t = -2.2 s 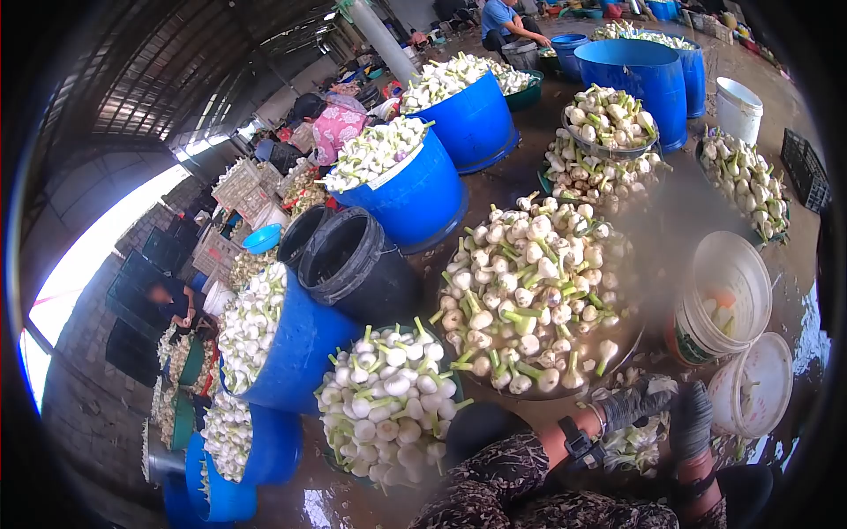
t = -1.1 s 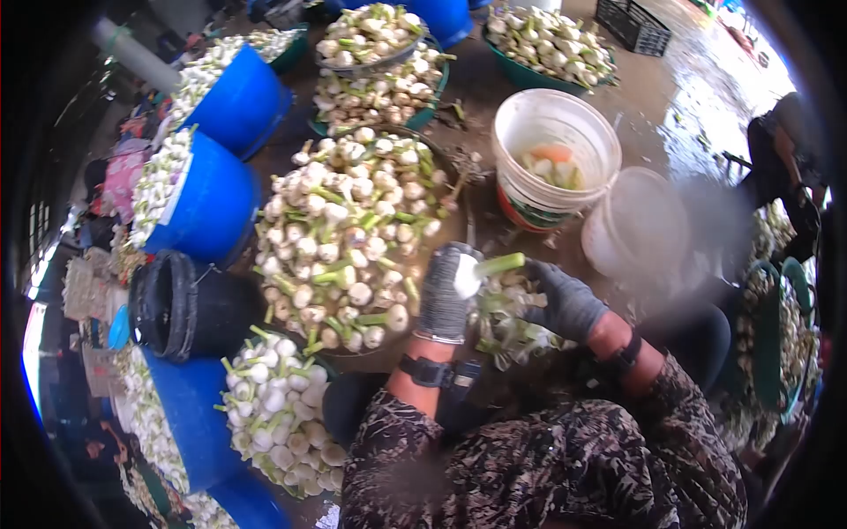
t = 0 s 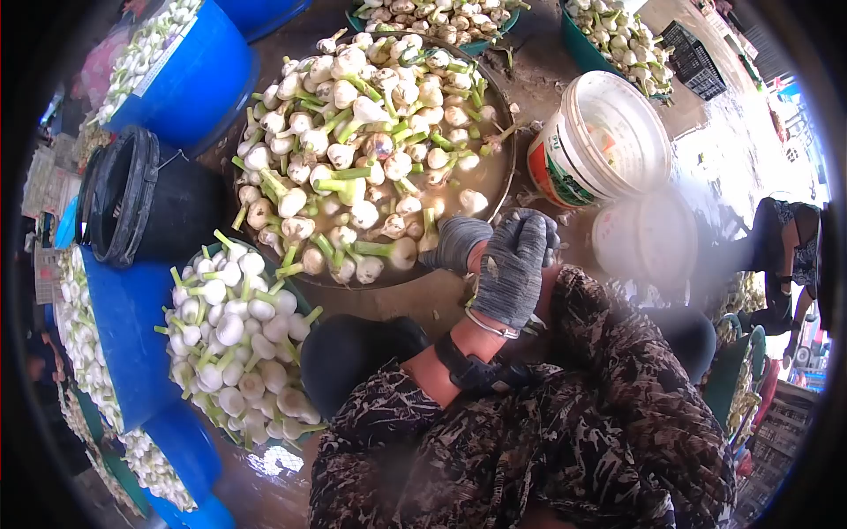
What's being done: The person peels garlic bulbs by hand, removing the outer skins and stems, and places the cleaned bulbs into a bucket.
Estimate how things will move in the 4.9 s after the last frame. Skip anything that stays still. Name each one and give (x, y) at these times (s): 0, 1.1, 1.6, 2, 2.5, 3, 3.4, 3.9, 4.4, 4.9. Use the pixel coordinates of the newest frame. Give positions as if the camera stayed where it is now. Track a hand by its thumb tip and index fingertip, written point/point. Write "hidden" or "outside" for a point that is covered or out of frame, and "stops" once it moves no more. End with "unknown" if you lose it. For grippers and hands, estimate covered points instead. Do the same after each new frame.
garlic bulb with green stem: hidden (580, 232) (587, 239) (593, 258) (589, 280) (585, 266) (585, 275) (571, 260) (629, 150) hidden
garlic bulb with green stem: hidden (480, 201) (480, 201) (480, 201) (480, 201) (480, 201) (480, 201) (480, 201) (480, 201) (518, 220)
left hand: (535, 217)/(545, 224) (586, 244)/(577, 216) (591, 249)/(581, 208) (614, 282)/(597, 227) (596, 307)/(599, 237) (592, 279)/(583, 235) (601, 287)/(608, 243) (559, 231)/(567, 225) (540, 224)/(549, 220) (507, 205)/(513, 195)
right hand: (424, 248)/(448, 236) (609, 241)/(613, 241) (631, 224)/(631, 219) (610, 271)/(617, 252) (604, 270)/(603, 262) (603, 274)/(607, 267) (613, 242)/(609, 248) (593, 294)/(598, 244) (616, 159)/(619, 149) (450, 196)/(454, 185)

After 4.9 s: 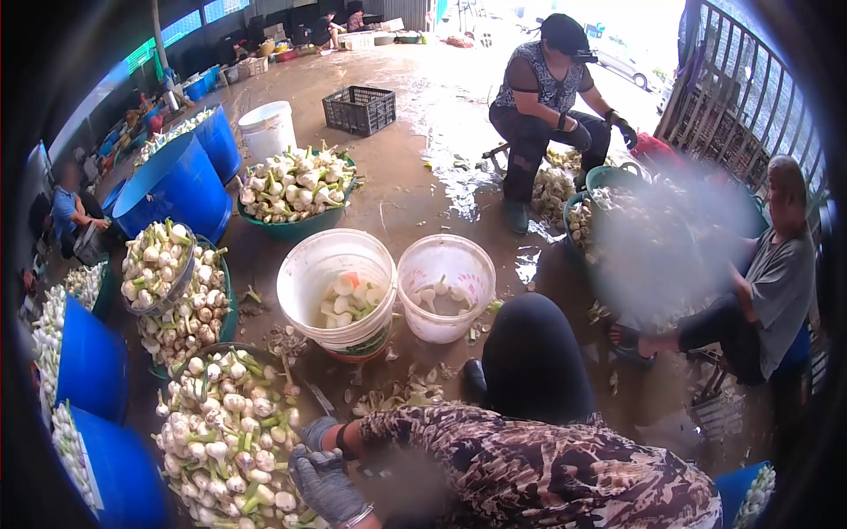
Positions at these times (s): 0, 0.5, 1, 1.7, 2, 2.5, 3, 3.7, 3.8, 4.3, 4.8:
garlic bulb with green stem: (336, 429) (361, 421) (353, 409) (353, 412) (345, 420) (363, 426) (376, 426) (328, 433) (362, 421) hidden hidden
left hand: (297, 457)/(296, 445) (348, 425)/(359, 412) (363, 413)/(343, 406) (354, 423)/(349, 405) (345, 429)/(341, 412) (368, 429)/(367, 417) (391, 429)/(371, 407) (307, 434)/(330, 421) (331, 423)/(350, 413) (306, 447)/(305, 433) (294, 456)/(284, 448)
right hand: (307, 444)/(304, 433) (365, 438)/(341, 406) (377, 399)/(378, 394) (380, 388)/(374, 364) (389, 363)/(390, 356) (395, 419)/(387, 408) (386, 413)/(386, 404) (413, 444)/(403, 422) (386, 422)/(377, 400) (311, 405)/(302, 392) (310, 450)/(298, 428)

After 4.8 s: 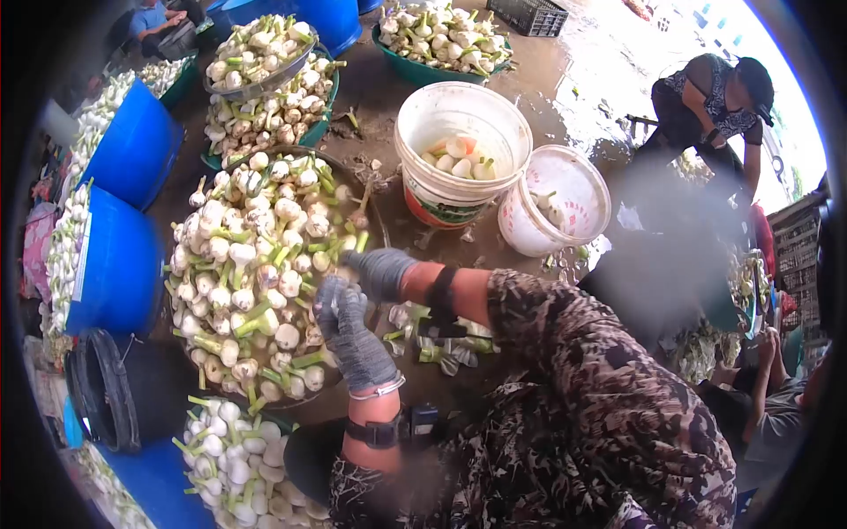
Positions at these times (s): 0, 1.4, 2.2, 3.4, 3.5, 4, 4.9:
garlic bulb with green stem: (344, 271) (446, 282) (467, 308) (450, 291) (459, 289) (470, 290) (469, 288)
left hand: (345, 291)/(334, 277) (442, 291)/(436, 258) (475, 316)/(465, 281) (466, 299)/(449, 267) (473, 297)/(455, 264) (483, 304)/(465, 267) (449, 281)/(449, 271)
right hand: (353, 291)/(351, 263) (494, 231)/(494, 221) (482, 297)/(473, 286) (498, 259)/(492, 232) (489, 262)/(478, 239) (493, 267)/(491, 253) (473, 318)/(480, 334)

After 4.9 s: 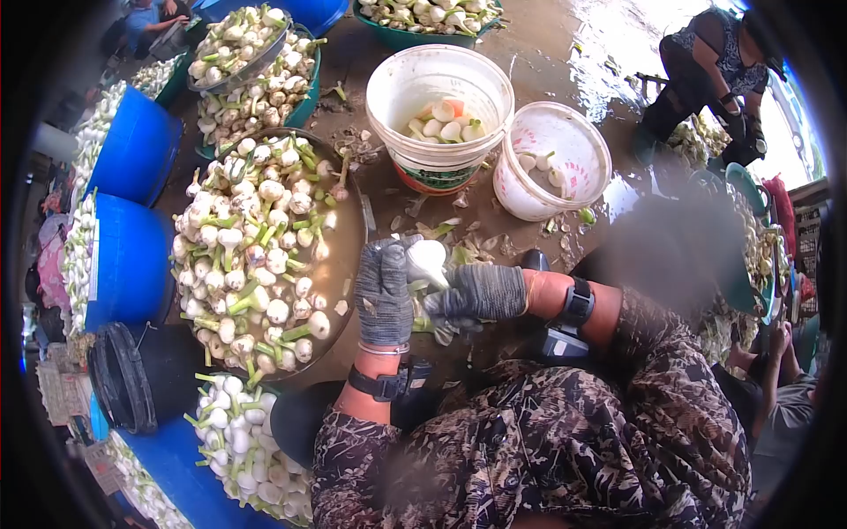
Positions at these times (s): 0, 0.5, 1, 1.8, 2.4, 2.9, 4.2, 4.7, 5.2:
garlic bulb with green stem: hidden hidden (310, 235) (398, 237) (389, 247) (402, 256) (422, 265) (404, 246) hidden
left hand: (402, 253)/(407, 243) (359, 265)/(372, 249) (313, 270)/(305, 251) (396, 242)/(382, 229) (360, 256)/(378, 236) (410, 261)/(417, 241) (427, 272)/(415, 238) (402, 254)/(398, 235) (362, 271)/(359, 250)
right hand: (427, 292)/(443, 308) (330, 232)/(325, 216) (313, 257)/(304, 229) (427, 228)/(430, 218) (450, 194)/(454, 186) (429, 255)/(432, 245) (434, 240)/(445, 235) (414, 228)/(415, 217) (354, 276)/(341, 262)

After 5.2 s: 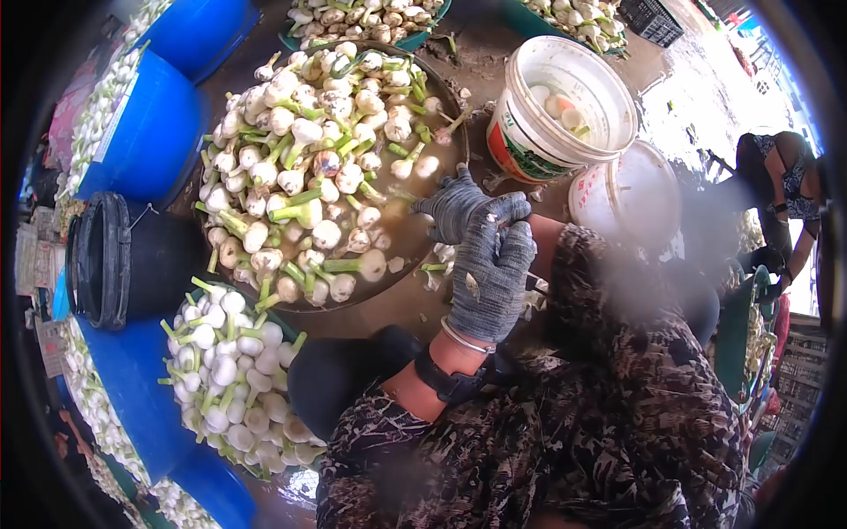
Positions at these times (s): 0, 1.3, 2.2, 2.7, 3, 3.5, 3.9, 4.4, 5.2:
garlic bulb with green stem: hidden (527, 212) (531, 232) (534, 235) (528, 233) (505, 241) (548, 241) hidden hidden
garlic bulb with green stem: hidden (442, 185) (442, 185) (442, 185) (442, 185) (442, 185) (442, 185) (442, 185) (511, 197)
left hand: (521, 229)/(519, 205) (547, 223)/(536, 202) (566, 245)/(557, 214) (562, 255)/(554, 213) (545, 252)/(551, 200) (516, 214)/(519, 206) (537, 230)/(525, 207) (530, 228)/(523, 200) (508, 210)/(525, 194)
right hand: (439, 227)/(427, 207) (574, 214)/(577, 210) (576, 242)/(581, 232) (573, 237)/(579, 228) (564, 240)/(562, 241) (547, 278)/(542, 275) (584, 227)/(583, 213) (487, 183)/(491, 175) (555, 216)/(552, 192)

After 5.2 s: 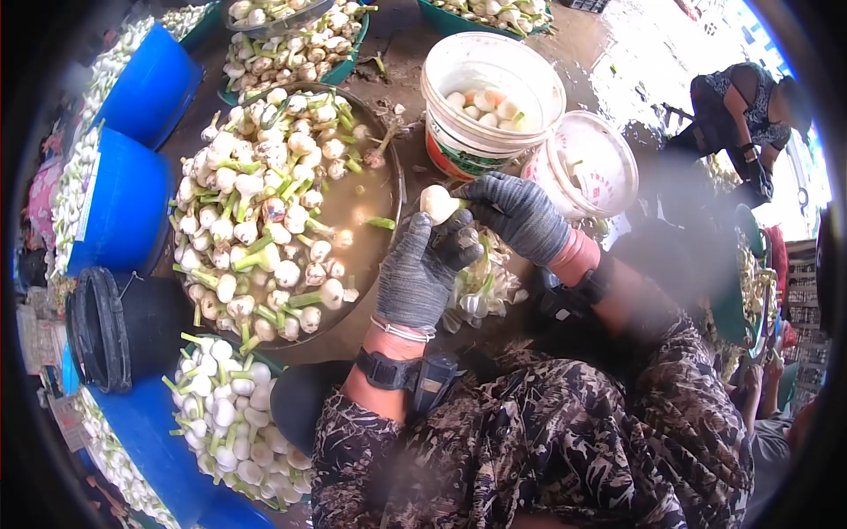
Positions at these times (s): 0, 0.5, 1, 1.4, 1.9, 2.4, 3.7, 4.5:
garlic bulb with green stem: (438, 204) (450, 214) (440, 220) (449, 219) (465, 234) (450, 239) hidden hidden
garlic bulb with green stem: hidden (379, 213) (379, 213) (379, 213) (379, 213) (379, 213) (359, 211) (463, 201)
left hand: (417, 220)/(434, 200) (467, 223)/(448, 203) (439, 223)/(449, 197) (450, 216)/(460, 200) (470, 229)/(476, 215) (474, 242)/(476, 210) (391, 228)/(403, 213) (467, 214)/(448, 195)
right hand: (469, 213)/(459, 191) (491, 212)/(496, 204) (513, 179)/(510, 169) (502, 222)/(500, 206) (493, 221)/(496, 216) (487, 223)/(487, 229) (389, 217)/(389, 205) (498, 194)/(501, 189)

